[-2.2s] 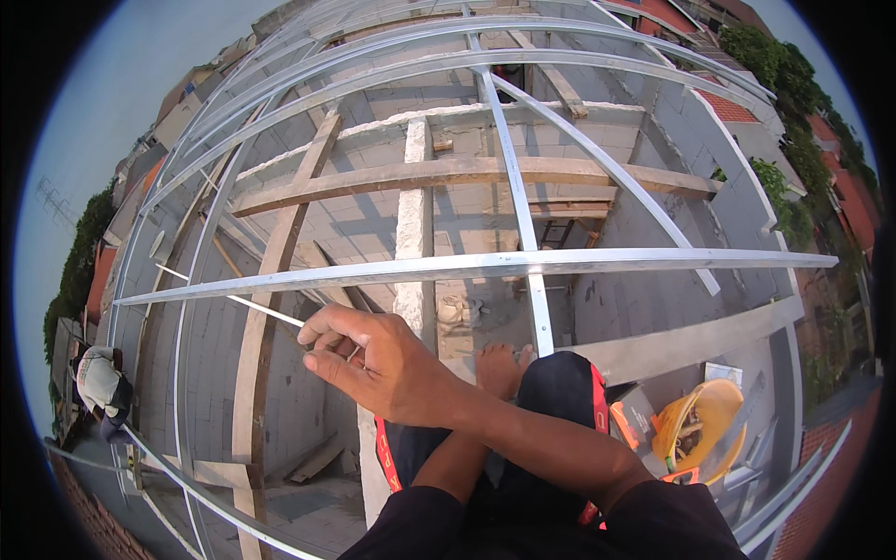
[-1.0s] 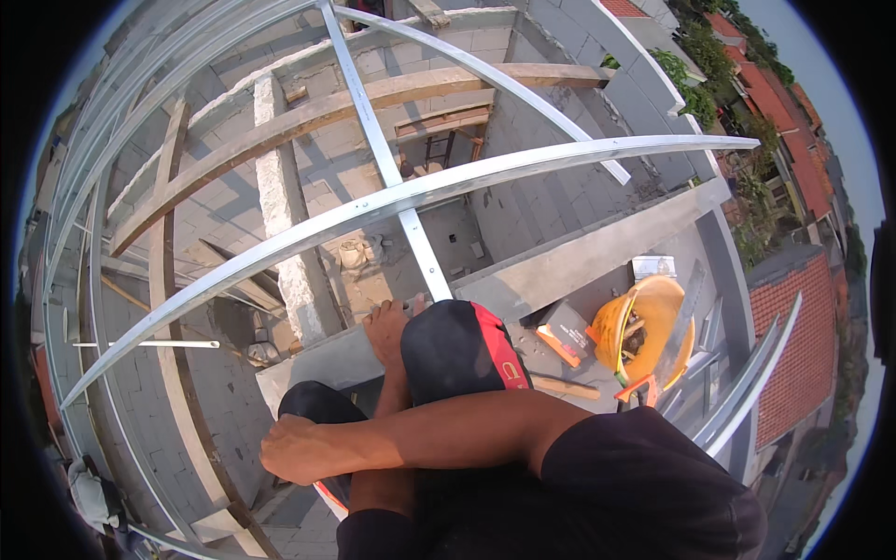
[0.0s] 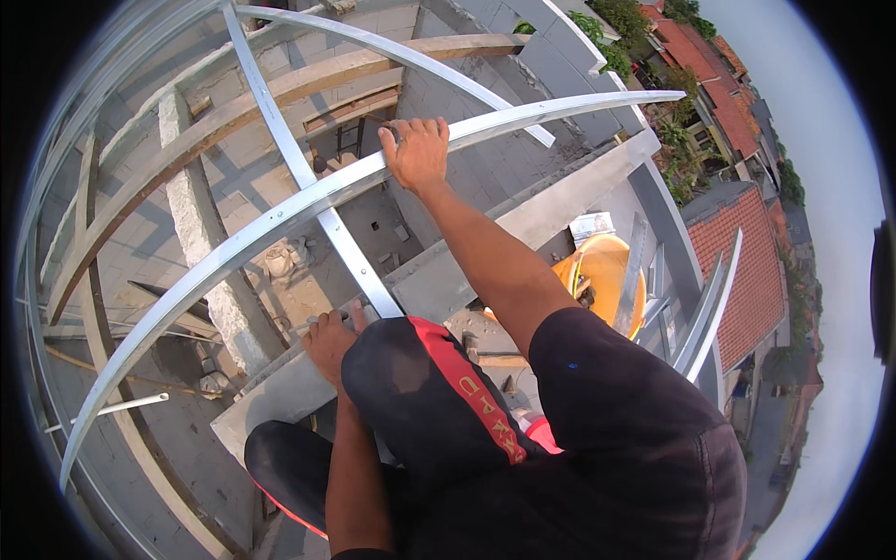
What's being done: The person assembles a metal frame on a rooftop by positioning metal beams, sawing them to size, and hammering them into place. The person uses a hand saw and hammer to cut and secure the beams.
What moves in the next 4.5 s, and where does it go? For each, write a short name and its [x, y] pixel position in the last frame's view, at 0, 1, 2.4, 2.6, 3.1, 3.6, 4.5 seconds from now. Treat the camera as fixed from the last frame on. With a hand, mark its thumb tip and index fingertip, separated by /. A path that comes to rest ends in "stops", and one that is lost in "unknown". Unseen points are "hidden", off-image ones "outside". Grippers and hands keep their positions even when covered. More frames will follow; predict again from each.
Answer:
right hand: [384, 130]/[395, 123] [357, 155]/[374, 131] [415, 124]/[423, 148] [409, 110]/[410, 129] [395, 93]/[400, 114] [385, 83]/[392, 107] [326, 440]/[306, 419]

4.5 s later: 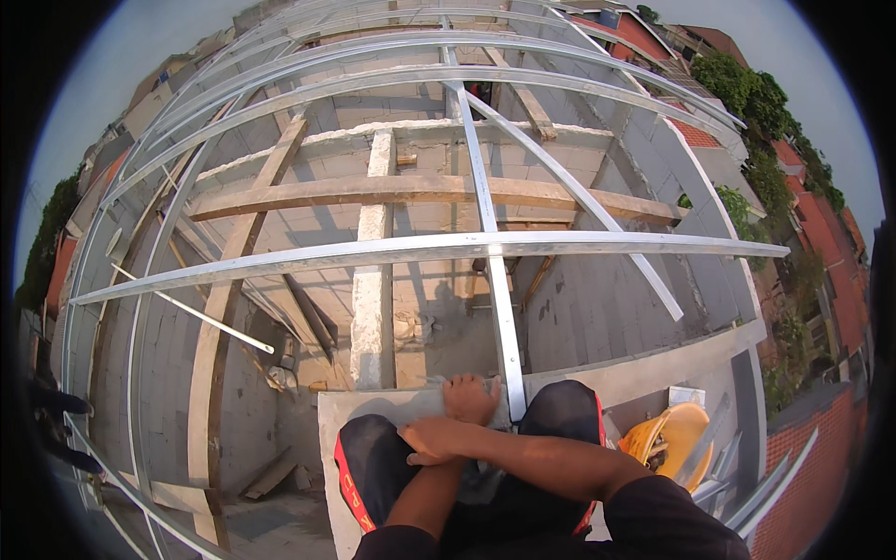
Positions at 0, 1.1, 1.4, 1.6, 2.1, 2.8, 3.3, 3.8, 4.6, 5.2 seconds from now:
left hand: [496, 380]/[476, 384] [492, 379]/[474, 382] [492, 381]/[475, 387] [492, 381]/[475, 386] [483, 389]/[473, 390] [485, 385]/[473, 388] [487, 382]/[467, 385] [501, 391]/[459, 384] [474, 378]/[454, 387] [465, 398]/[448, 408]
right hand: [409, 456]/[402, 435] [394, 422]/[395, 406] [640, 283]/[627, 268] [622, 334]/[625, 330] [594, 349]/[602, 349] [593, 348]/[602, 350] [597, 349]/[610, 346] [624, 424]/[631, 422] [576, 501]/[575, 492] [567, 480]/[571, 471]

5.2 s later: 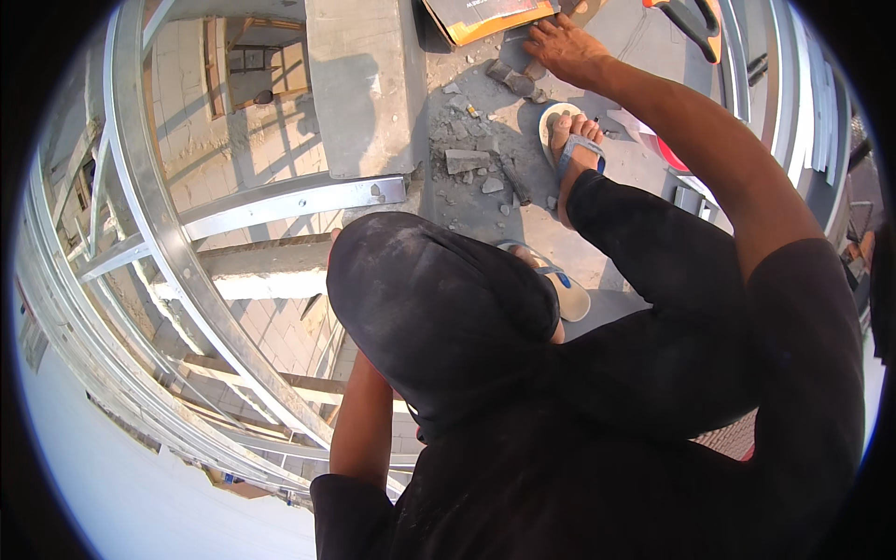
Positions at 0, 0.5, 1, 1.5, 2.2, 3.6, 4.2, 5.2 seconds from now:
wooden-handled hammer: [543, 62] [596, 101] [722, 354] [727, 289] [727, 269] [568, 239] [551, 212] [547, 224]
dark metal chisel: [512, 178] [512, 178] [512, 178] [512, 178] [503, 167] [438, 128] [435, 132] [431, 150]
left hand: [371, 256]/[393, 255] [391, 236]/[411, 237] [293, 264]/[315, 247] [534, 166]/[509, 169] [519, 164]/[504, 175] [438, 119]/[443, 112] [427, 122]/[437, 115] [421, 137]/[440, 131]
right hand: [547, 54]/[533, 42] [558, 122]/[562, 101] [761, 301]/[687, 224] [785, 188]/[715, 151] [787, 129]/[734, 118] [590, 162]/[582, 175] [594, 155]/[573, 161] [576, 163]/[560, 172]

